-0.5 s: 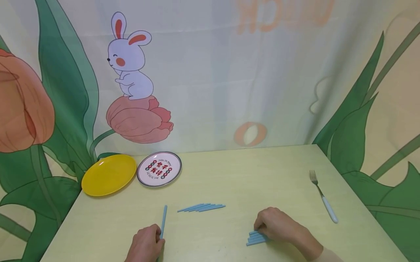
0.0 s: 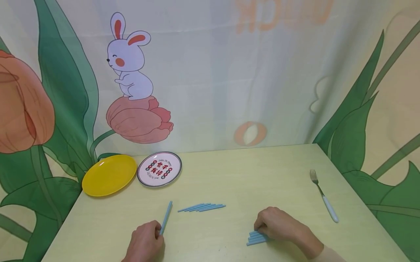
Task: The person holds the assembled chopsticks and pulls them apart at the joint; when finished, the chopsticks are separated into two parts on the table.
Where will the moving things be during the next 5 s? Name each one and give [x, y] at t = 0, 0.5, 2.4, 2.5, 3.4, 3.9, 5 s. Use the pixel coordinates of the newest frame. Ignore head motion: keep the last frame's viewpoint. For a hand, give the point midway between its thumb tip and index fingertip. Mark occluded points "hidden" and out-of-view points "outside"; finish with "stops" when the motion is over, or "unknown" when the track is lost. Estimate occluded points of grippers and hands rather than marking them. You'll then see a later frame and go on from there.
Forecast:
blue chopstick tip section: [161, 232] [167, 223] hidden [176, 198] [186, 200] [188, 201] [191, 204]
blue chopstick handle section: [167, 213] [177, 204] [243, 195] [249, 195] [247, 210] [249, 215] [253, 225]
left hand: [165, 225] [172, 215] unknown
right hand: [252, 224] [245, 212] [243, 192] [250, 192] [248, 202] [250, 206] [253, 214]

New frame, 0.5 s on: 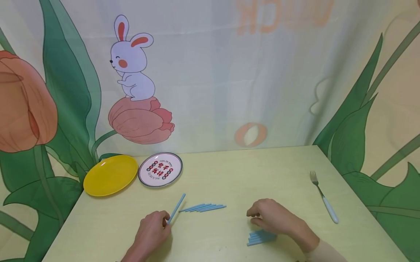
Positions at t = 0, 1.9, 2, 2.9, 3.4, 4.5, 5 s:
blue chopstick tip section: [169, 222] hidden [178, 197] [187, 199] [189, 200] [192, 203] [193, 206]
blue chopstick handle section: [179, 203] [244, 195] [250, 195] [248, 209] [250, 214] [254, 224] [255, 228]
right hand: [246, 212] [244, 192] [250, 192] [249, 203] [251, 207] [253, 215] [254, 218]

